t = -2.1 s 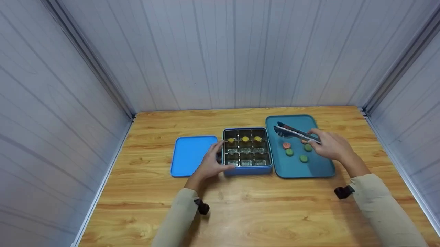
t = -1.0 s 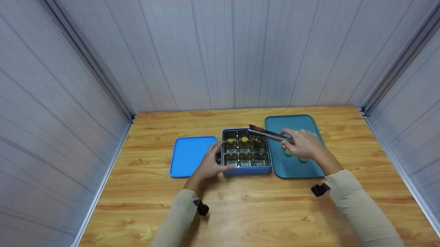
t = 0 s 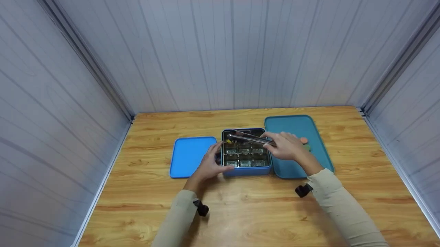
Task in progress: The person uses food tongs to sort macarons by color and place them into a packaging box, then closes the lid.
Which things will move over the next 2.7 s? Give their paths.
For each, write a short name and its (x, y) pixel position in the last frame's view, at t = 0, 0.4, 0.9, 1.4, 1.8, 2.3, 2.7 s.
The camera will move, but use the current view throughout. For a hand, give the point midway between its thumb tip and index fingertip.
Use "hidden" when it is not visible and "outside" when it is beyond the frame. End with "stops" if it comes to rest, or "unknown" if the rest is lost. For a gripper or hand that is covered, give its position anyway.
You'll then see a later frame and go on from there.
metal food tongs: (252, 139) (248, 143) (248, 145) (248, 144) (253, 143) (266, 139) (278, 139)
right hand: (259, 141) (256, 145) (254, 147) (255, 146) (260, 145) (272, 141) (284, 142)

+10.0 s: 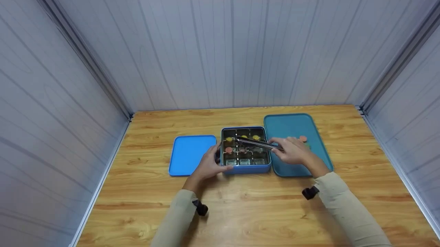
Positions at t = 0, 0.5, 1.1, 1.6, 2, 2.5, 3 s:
metal food tongs: (259, 143) (260, 142) (265, 139) (274, 137) (284, 137) (299, 138) (315, 138)
right hand: (266, 145) (268, 144) (272, 143) (281, 140) (289, 141) (305, 142) (321, 143)

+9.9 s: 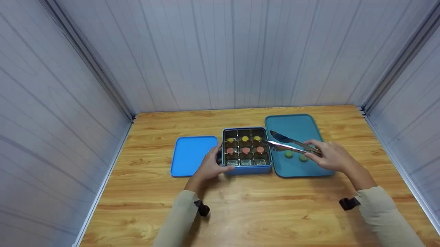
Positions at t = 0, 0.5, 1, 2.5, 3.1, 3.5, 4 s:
metal food tongs: (294, 145) (303, 149) (304, 151) (305, 151) (303, 144) (298, 142) (289, 143)
right hand: (301, 149) (309, 151) (311, 153) (312, 155) (312, 147) (307, 146) (297, 146)

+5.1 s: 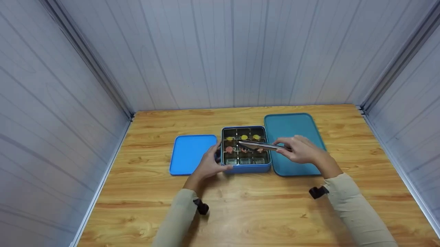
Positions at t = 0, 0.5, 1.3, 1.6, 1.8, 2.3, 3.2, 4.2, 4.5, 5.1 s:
metal food tongs: (263, 146) (254, 148) (247, 153) (247, 152) (249, 151) (252, 149) (285, 141) (317, 142) (322, 146) (321, 154)
right hand: (272, 148) (262, 149) (256, 153) (256, 153) (257, 152) (260, 150) (291, 144) (324, 147) (329, 151) (328, 157)

